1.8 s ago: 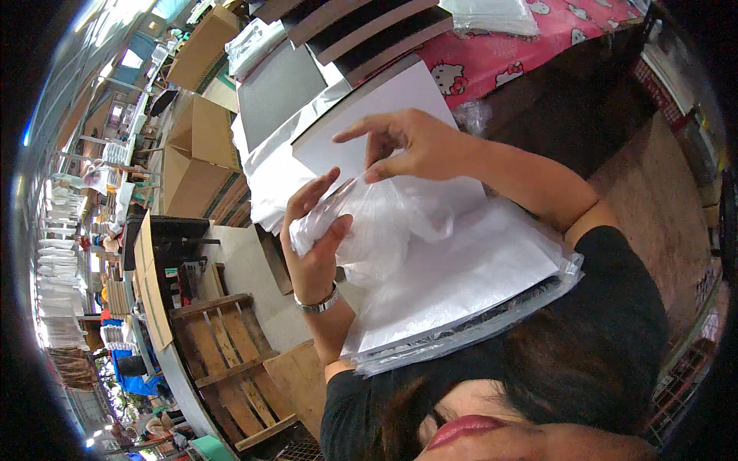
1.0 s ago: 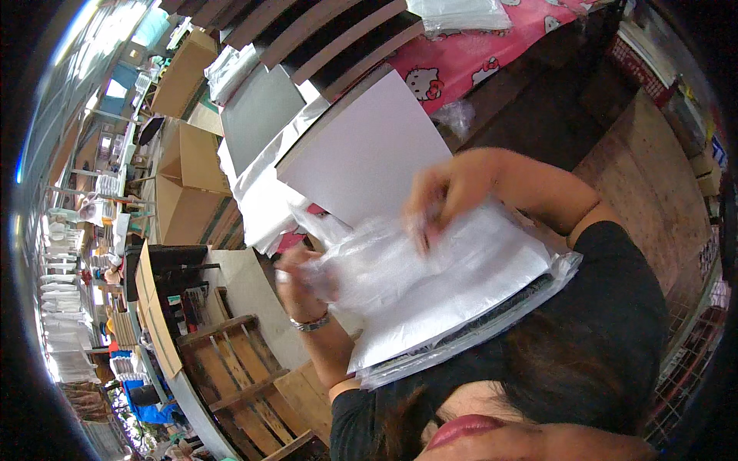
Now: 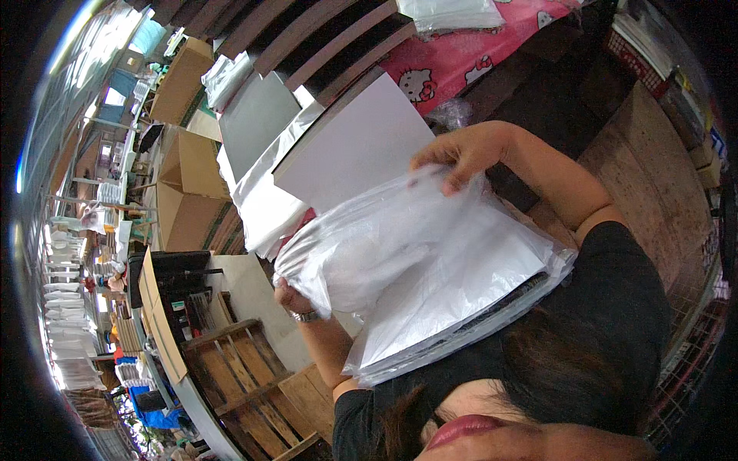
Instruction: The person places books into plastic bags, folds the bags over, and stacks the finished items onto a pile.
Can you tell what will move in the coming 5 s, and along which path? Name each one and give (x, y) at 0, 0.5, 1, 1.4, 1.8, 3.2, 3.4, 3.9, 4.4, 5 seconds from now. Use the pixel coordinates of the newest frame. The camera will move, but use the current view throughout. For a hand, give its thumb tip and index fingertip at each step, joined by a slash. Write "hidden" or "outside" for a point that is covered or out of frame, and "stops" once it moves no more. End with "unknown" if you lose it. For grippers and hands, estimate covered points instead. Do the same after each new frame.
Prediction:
bunch of clear plastic bags: (317, 288) (337, 270) (335, 280) (350, 278) (359, 276) (350, 219) (355, 226) (321, 283) (338, 288) (348, 240)
black and white board: (352, 144) (374, 169) (393, 193) (456, 275) stops
clear plastic bag: (375, 236) (343, 205) (386, 177) (456, 275) (459, 280) stops
clear plastic bag: hidden hidden hidden hidden hidden (358, 204) (364, 210) (377, 248) (404, 205) (352, 153)
left hand: (289, 287)/(300, 260) (267, 236)/(279, 210) (300, 263)/(280, 247) (387, 256)/(388, 257) (347, 254)/(342, 246) (334, 193)/(323, 192) (334, 200)/(325, 193) (333, 281)/(343, 259) (346, 297)/(354, 274) (282, 204)/(272, 193)
right hand: (436, 188)/(404, 174) (408, 106)/(371, 77) (439, 137)/(418, 120) (482, 192)/(470, 187) (455, 172)/(446, 163) (341, 161)/(347, 158) (337, 178)/(340, 179) (420, 196)/(424, 196) (422, 118)/(420, 122) (409, 96)/(384, 73)

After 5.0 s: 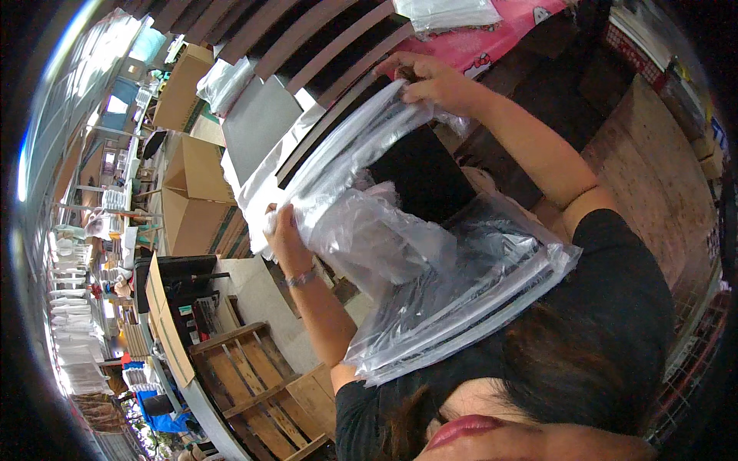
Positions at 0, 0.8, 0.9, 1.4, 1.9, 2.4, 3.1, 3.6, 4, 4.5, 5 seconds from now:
bunch of clear plastic bags: (352, 242) (334, 287) (349, 293) (341, 258) hidden hidden (307, 295) (343, 214) (315, 233) (351, 242) (334, 304)
black and white board: (386, 161) (405, 217) (396, 210) (418, 223) (389, 217) (404, 211) (450, 273) (461, 268) stops
clear plastic bag: (352, 156) (405, 217) (396, 210) (419, 218) (389, 217) (404, 211) (450, 273) (461, 268) stops
clear plastic bag: hidden hidden hidden hidden hidden hidden hidden hidden (357, 205) (388, 223) (399, 228)
left hand: (286, 208)/(276, 198) (327, 254)/(325, 256) (351, 250)/(351, 253) (365, 261)/(364, 257) (379, 252)/(377, 256) (373, 260)/(372, 260) (285, 284)/(273, 268) (372, 210)/(351, 166) (338, 216)/(303, 195) (376, 227)/(351, 210) (368, 283)/(361, 261)
right hand: (406, 98)/(380, 77) (455, 151)/(447, 149) (464, 158)/(454, 155) (439, 162)/(424, 152) (439, 193)/(402, 144) (482, 198)/(482, 199) (480, 199)/(470, 192) (377, 191)/(350, 154) (345, 171)/(356, 173) (361, 168)/(361, 175) (413, 168)/(414, 180)

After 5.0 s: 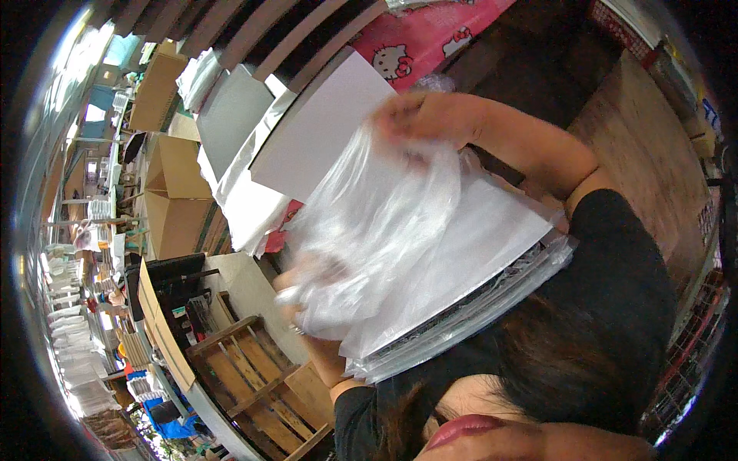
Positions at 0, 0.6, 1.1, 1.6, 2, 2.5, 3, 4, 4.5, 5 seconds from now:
bunch of clear plastic bags: (317, 302) (348, 277) (325, 242) (322, 269) (340, 253) (328, 276) (306, 213) (333, 241) (283, 266) (352, 288)
black and white board: (329, 127) (329, 127) (348, 159) (361, 184) (398, 216) (384, 222) (455, 254) stops
clear plastic bag: (375, 219) (390, 178) (329, 155) (357, 178) (398, 215) (384, 221) (455, 258) stops
clear plastic bag: hidden hidden hidden hidden hidden hidden hidden (357, 232) (334, 248) (383, 186)
left hand: (350, 277)/(341, 254) (360, 279)/(354, 253) (264, 213)/(261, 206) (287, 253)/(277, 240) (356, 253)/(357, 253) (321, 250)/(316, 236) (289, 205)/(256, 175) (319, 228)/(304, 227) (242, 275)/(257, 257) (353, 287)/(346, 271)
right hand: (384, 153)/(388, 165) (389, 89)/(380, 93) (371, 92)/(338, 56) (412, 108)/(390, 96) (451, 154)/(441, 152) (431, 179)/(413, 183) (311, 212)/(298, 189) (340, 197)/(338, 194) (397, 249)/(391, 251) (388, 99)/(377, 101)

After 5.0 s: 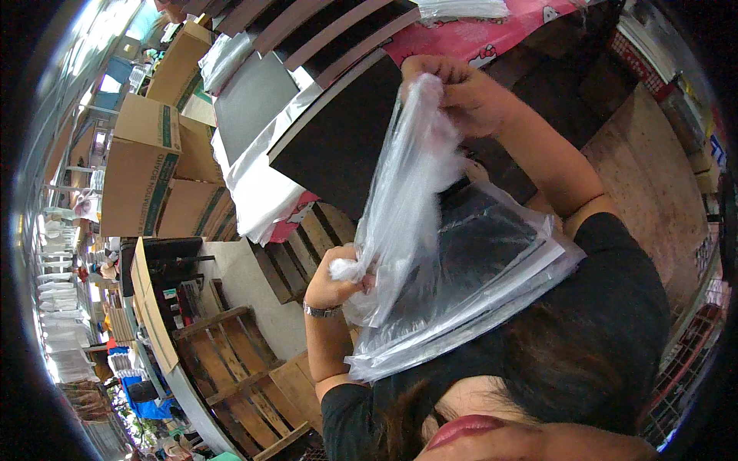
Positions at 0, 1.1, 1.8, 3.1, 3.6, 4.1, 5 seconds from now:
bunch of clear plastic bags: (357, 282) (350, 252) (350, 284) (303, 225) (249, 284) (340, 277) (327, 243)
black and white board: (344, 136) (374, 155) (389, 191) (457, 258) stops
clear plastic bag: (406, 184) (362, 167) (389, 191) (457, 258) stops
clear plastic bag: hidden hidden hidden (330, 222) (308, 262) (392, 180) (409, 154)
left hand: (358, 281)/(353, 265) (305, 213)/(278, 192) (341, 229)/(344, 226) (302, 207)/(296, 206) (224, 275)/(244, 260) (340, 281)/(336, 253) (325, 242)/(330, 230)
right hand: (427, 102)/(415, 103) (429, 117)/(399, 92) (466, 165)/(449, 160) (325, 197)/(328, 186) (371, 250)/(373, 252) (413, 83)/(414, 100) (423, 65)/(398, 51)

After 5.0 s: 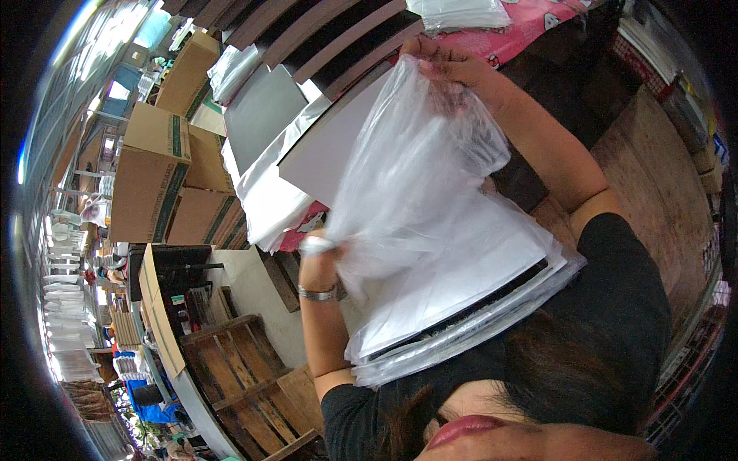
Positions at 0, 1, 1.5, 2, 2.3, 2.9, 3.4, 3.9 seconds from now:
bunch of clear plastic bags: (334, 254) (328, 250) (359, 270) (334, 226) (342, 223) (336, 216) (299, 254) (364, 283)
black and white board: (346, 144) (408, 226) (447, 263) stops
clear plastic bag: (409, 167) (408, 226) (448, 268) stops
clear plastic bag: hidden hidden hidden hidden (354, 207) (348, 206) (332, 242) (403, 193)
left hand: (332, 253)/(338, 241) (348, 258)/(346, 260) (358, 256)/(353, 243) (315, 206)/(310, 189) (313, 203)/(304, 202) (310, 193)/(295, 187) (261, 248)/(286, 229) (365, 285)/(367, 268)
right hand: (423, 79)/(399, 66) (480, 167)/(461, 156) (446, 171)/(445, 165) (332, 190)/(327, 177) (332, 180)/(340, 168) (330, 161)/(329, 154) (377, 245)/(375, 244) (409, 105)/(405, 114)

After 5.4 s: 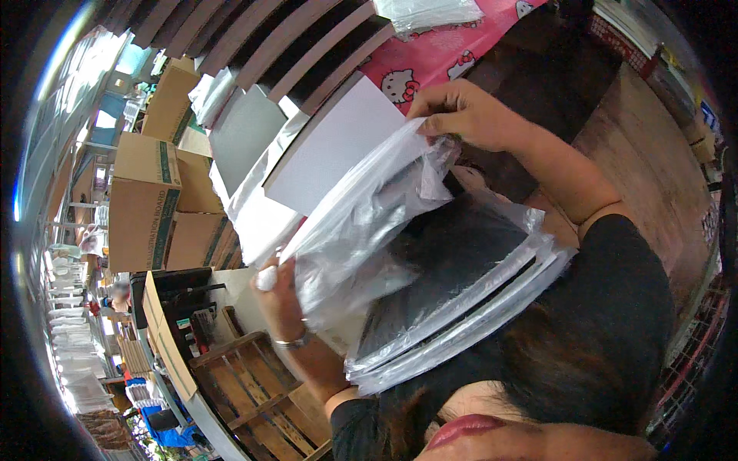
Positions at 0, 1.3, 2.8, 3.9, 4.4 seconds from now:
bunch of clear plastic bags: (323, 300) (300, 250) (271, 294) (300, 294) (328, 246)
black and white board: (375, 202) (416, 284) stops
black and white board: (334, 138) (334, 138) (334, 138) (334, 138) (350, 180)
clear plastic bag: (363, 207) (416, 284) stops
clear plastic bag: hidden hidden (321, 281) (377, 234) (337, 170)
left hand: (287, 265)/(285, 253) (281, 231)/(266, 216) (259, 277)/(273, 273) (286, 289)/(294, 262) (290, 213)/(264, 198)
right hand: (426, 138)/(407, 127) (294, 227)/(255, 195) (389, 246)/(391, 248) (439, 137)/(394, 120) (390, 104)/(364, 80)

